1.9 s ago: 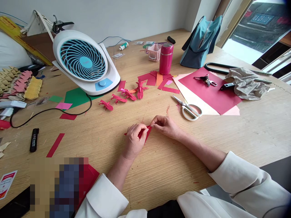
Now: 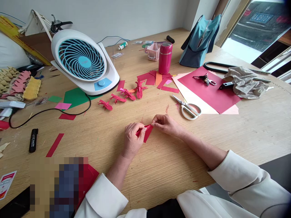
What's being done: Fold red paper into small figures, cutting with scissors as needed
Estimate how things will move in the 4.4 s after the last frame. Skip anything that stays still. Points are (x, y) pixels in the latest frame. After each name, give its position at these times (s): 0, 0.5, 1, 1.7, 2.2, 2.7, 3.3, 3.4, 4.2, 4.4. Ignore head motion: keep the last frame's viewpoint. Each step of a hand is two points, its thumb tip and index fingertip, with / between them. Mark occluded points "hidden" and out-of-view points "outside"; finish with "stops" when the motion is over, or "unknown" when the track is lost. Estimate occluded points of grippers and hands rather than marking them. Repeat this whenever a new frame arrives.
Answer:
red folded paper triangle: (146, 132) (147, 131) (148, 132) (148, 132) (149, 131) (149, 132) (150, 138) stops
left hand: (145, 128)/(144, 131) (143, 127)/(142, 131) (144, 127)/(143, 131) (145, 128)/(143, 127) (145, 127)/(143, 130) (145, 128)/(143, 131) (147, 132)/(145, 134) (147, 133)/(145, 135) (147, 133)/(147, 132) (148, 136)/(150, 134)
right hand: (151, 125)/(154, 126) (152, 124)/(156, 125) (153, 125)/(155, 127) (153, 126)/(155, 127) (153, 125)/(155, 126) (154, 125)/(156, 127) (154, 130)/(156, 133) (154, 131)/(156, 134) (152, 131)/(152, 133) (152, 131)/(152, 133)

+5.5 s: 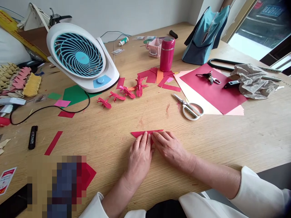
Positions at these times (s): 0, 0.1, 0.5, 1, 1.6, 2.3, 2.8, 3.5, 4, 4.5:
red folded paper triangle: (147, 133) (148, 133) (148, 134) (150, 135) (148, 136) (147, 137) (146, 137) (148, 144) (137, 131) (136, 137)
left hand: (153, 147)/(151, 135) (152, 148)/(151, 135) (152, 148)/(151, 136) (151, 147)/(150, 136) (158, 149)/(156, 133) (148, 150)/(144, 139) (146, 149)/(143, 139) (143, 149)/(142, 138) (136, 132)/(137, 127) (135, 131)/(133, 135)
right hand: (156, 145)/(151, 139) (156, 146)/(150, 140) (160, 149)/(152, 138) (164, 145)/(160, 133) (163, 142)/(159, 134) (164, 139)/(161, 137) (158, 136)/(161, 132) (155, 147)/(155, 146) (132, 133)/(139, 129) (134, 137)/(143, 134)

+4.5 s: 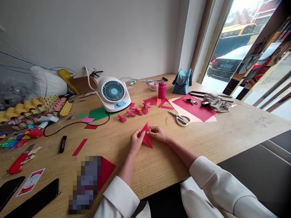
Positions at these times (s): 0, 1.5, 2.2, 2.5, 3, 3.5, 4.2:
red folded paper triangle: (146, 136) (143, 132) (139, 129) (139, 128) (137, 128) (137, 127) (143, 128)
left hand: (145, 131)/(143, 136) (140, 129)/(139, 134) (140, 129)/(138, 129) (144, 131)/(141, 131) (141, 129)/(138, 129) (144, 131)/(141, 132) (149, 134)/(148, 134)

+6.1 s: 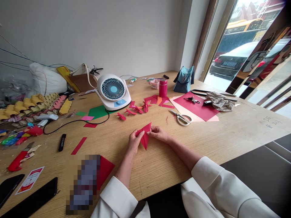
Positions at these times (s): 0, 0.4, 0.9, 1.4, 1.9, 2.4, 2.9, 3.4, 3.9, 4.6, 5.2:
red folded paper triangle: (145, 134) (145, 136) (145, 137) (145, 135) (145, 136) (145, 132) (146, 131) (149, 126) (154, 122) stops
red folded paper triangle: (105, 168) (105, 168) (105, 168) (105, 168) (105, 168) (105, 168) (105, 168) (105, 168) (105, 168) (130, 152) (139, 147)
left hand: (145, 131)/(144, 131) (144, 131)/(143, 135) (144, 131)/(142, 137) (142, 130)/(141, 136) (142, 130)/(141, 134) (146, 132)/(146, 131) (146, 131)/(146, 131) (146, 132)/(144, 135) (134, 158)/(132, 149) (144, 163)/(140, 151) (138, 149)/(135, 146)
right hand: (147, 134)/(151, 135) (147, 134)/(151, 136) (147, 136)/(149, 138) (145, 140)/(150, 140) (146, 139)/(150, 140) (146, 137)/(150, 138) (147, 130)/(151, 133) (150, 124)/(152, 127) (156, 121)/(157, 116) stops

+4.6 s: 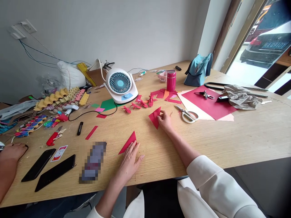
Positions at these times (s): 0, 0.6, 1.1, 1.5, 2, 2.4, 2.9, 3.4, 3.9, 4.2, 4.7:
red folded paper triangle: (129, 143) (139, 139) (145, 131) (145, 132) (141, 132) (141, 133) (142, 128) (142, 128) (142, 131) stops
left hand: (142, 154)/(140, 143) (139, 141)/(136, 138) (141, 129)/(145, 127) (142, 129)/(143, 128) (139, 128)/(141, 129) (141, 128)/(141, 128) (149, 137)/(143, 128) (145, 131)/(143, 131) (143, 130)/(142, 132) stops
right hand: (159, 117)/(158, 112) (160, 115)/(160, 111) (165, 113)/(166, 107) (154, 117)/(154, 114) (147, 125)/(145, 126) (147, 127)/(146, 128) (150, 122)/(149, 123) (149, 123)/(148, 124) (146, 127)/(146, 127) (146, 130)/(146, 129) (146, 129)/(148, 129)

